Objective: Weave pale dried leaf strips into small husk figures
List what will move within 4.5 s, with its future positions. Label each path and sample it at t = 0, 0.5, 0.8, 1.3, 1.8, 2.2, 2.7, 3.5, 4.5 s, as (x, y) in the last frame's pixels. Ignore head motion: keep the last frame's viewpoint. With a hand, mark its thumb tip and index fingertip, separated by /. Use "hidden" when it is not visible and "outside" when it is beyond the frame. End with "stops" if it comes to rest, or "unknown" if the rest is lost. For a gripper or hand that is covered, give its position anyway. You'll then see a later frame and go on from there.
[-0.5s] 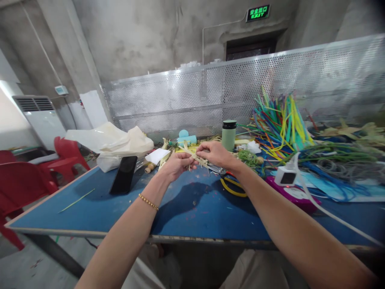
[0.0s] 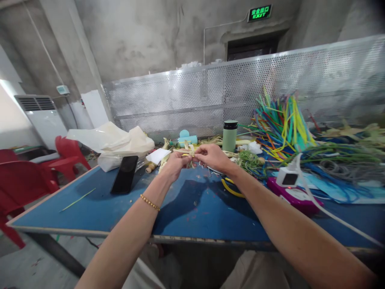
left hand: (197, 157)/(198, 155) (198, 157)/(197, 156) (198, 156)/(197, 155) (191, 150)/(187, 151) (193, 150)/(193, 152) (194, 152)/(193, 151) (192, 151)/(191, 152) (196, 154)/(197, 154) (201, 155)/(200, 158)
right hand: (194, 156)/(194, 159) (195, 156)/(196, 158) (196, 155)/(197, 157) (190, 159)/(197, 167) (189, 164)/(194, 170) (191, 165)/(193, 171) (190, 159)/(196, 166) (195, 152)/(195, 153) (195, 147)/(199, 152)

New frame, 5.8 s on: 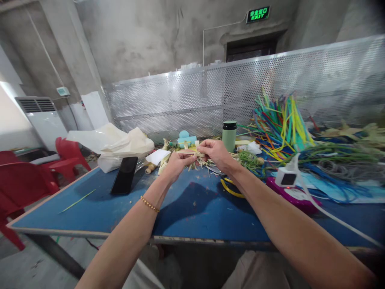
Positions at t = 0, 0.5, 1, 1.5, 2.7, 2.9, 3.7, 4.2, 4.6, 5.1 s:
pale woven leaf-strip figure: (196, 153) (197, 154) (196, 158) (195, 159) (193, 158) (193, 158) (192, 154) (188, 156) stops
left hand: (199, 157)/(202, 156) (199, 158)/(201, 157) (200, 162)/(199, 164) (199, 162)/(198, 164) (194, 156)/(194, 160) (195, 157)/(193, 160) (193, 158)/(192, 157) stops
right hand: (197, 149)/(200, 151) (199, 147)/(201, 152) (195, 155)/(198, 158) (194, 154)/(200, 158) (194, 157)/(198, 162) (195, 157)/(198, 161) (198, 147)/(197, 148) (191, 161)/(194, 165) (193, 161)/(195, 166) (194, 161)/(197, 165)

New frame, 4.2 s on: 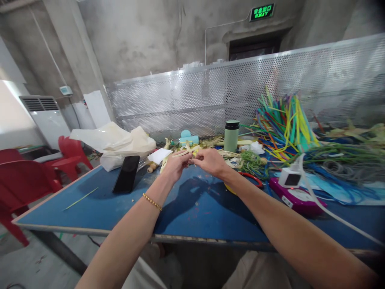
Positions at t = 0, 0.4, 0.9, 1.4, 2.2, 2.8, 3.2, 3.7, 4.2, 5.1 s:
pale woven leaf-strip figure: (190, 156) (190, 156) (191, 155) (192, 155) (193, 153) (193, 153) (194, 152) (197, 150) (198, 150) (198, 154)
left hand: (196, 154)/(193, 154) (196, 153)/(193, 155) (196, 153)/(193, 155) (196, 153)/(193, 151) (198, 155)/(194, 153) (197, 154)/(195, 152) (197, 152)/(196, 151) (200, 152)/(199, 153) (199, 154)/(200, 153) (201, 160)/(199, 160)
right hand: (193, 160)/(196, 164) (195, 161)/(197, 165) (197, 160)/(200, 164) (198, 162)/(200, 166) (197, 153)/(197, 156) (196, 152)/(196, 154) (196, 152)/(196, 155) (198, 147)/(203, 151) (199, 147)/(203, 150) (199, 148)/(201, 153)

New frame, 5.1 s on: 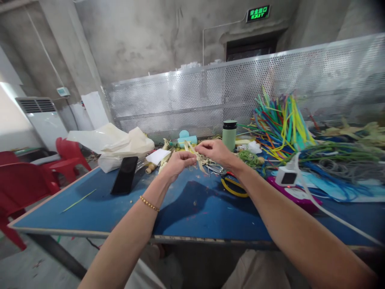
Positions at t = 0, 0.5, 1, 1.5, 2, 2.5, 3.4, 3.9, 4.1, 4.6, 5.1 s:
pale woven leaf-strip figure: (196, 154) (194, 157) (194, 160) (194, 161) (194, 158) (194, 157) (187, 156) stops
left hand: (199, 160)/(197, 161) (200, 159)/(197, 164) (201, 164)/(196, 167) (201, 167)/(198, 168) (198, 159)/(195, 163) (196, 160)/(196, 160) (193, 152)/(192, 153) stops
right hand: (196, 148)/(199, 153) (193, 152)/(198, 156) (192, 155)/(198, 158) (192, 156)/(197, 158) (193, 149)/(196, 156) (195, 154)/(199, 160) (191, 161)/(196, 168) (190, 161)/(196, 167) (190, 162)/(196, 167) (191, 163)/(196, 169) (191, 165)/(196, 170)

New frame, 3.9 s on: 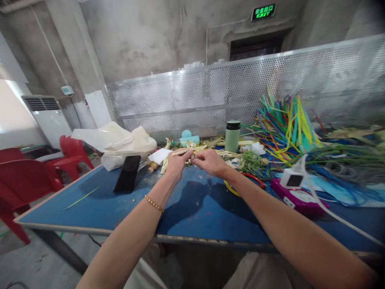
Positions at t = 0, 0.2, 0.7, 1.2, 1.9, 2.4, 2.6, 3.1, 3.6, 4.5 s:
pale woven leaf-strip figure: (190, 156) (190, 156) (191, 156) (191, 156) (191, 157) (192, 153) (194, 152) (193, 153) (194, 153) (199, 150)
right hand: (193, 161)/(199, 167) (193, 162)/(199, 167) (194, 163)/(199, 169) (194, 165)/(199, 170) (195, 167)/(200, 173) (196, 152)/(203, 160) (199, 148)/(198, 151) (197, 153)/(198, 155) (198, 153)/(198, 156) (196, 146)/(204, 152)

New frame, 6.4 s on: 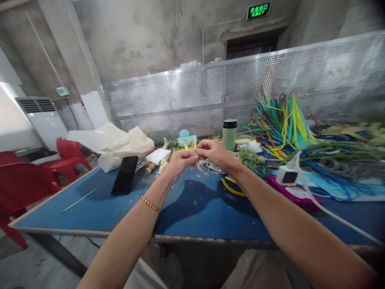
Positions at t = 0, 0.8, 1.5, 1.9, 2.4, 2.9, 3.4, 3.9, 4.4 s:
left hand: (201, 157)/(199, 162) (203, 164)/(199, 165) (198, 159)/(197, 159) (196, 157)/(195, 157) (196, 157)/(193, 156) (196, 157)/(196, 156) (197, 154)/(195, 154) (197, 153)/(193, 152) (195, 151)/(192, 151)

